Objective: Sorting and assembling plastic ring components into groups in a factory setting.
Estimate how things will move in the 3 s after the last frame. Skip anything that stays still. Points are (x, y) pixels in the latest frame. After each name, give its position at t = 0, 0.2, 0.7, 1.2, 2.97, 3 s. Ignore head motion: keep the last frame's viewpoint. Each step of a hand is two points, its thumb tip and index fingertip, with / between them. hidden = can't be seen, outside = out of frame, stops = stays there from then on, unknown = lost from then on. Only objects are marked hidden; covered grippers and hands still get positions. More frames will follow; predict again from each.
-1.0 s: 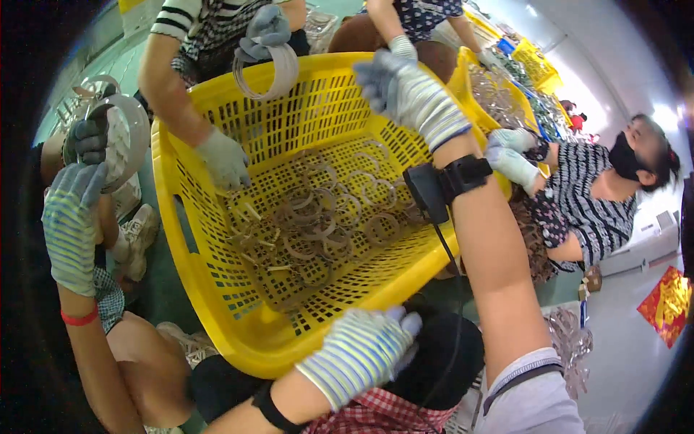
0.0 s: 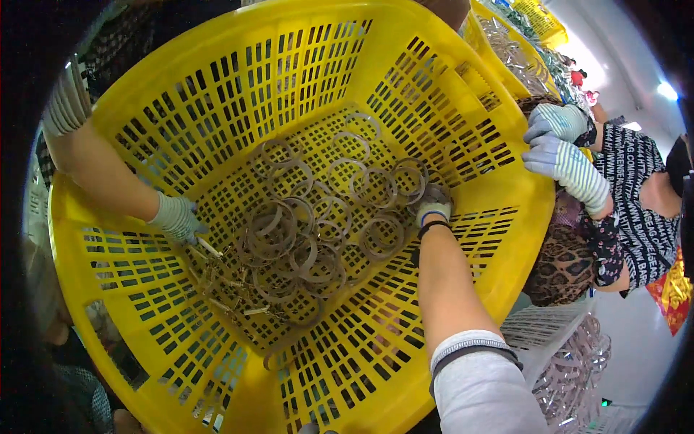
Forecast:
stack of grey plastic rings: (433, 196) (437, 198) (423, 194) (385, 370) hidden hidden
left hand: outside outside/(328, 433) outside outside/(352, 427) unknown
right hand: (422, 203)/(426, 200) (422, 216)/(429, 205) (422, 193)/(428, 194) outside/(353, 327) (123, 245)/(146, 191) (130, 217)/(149, 184)

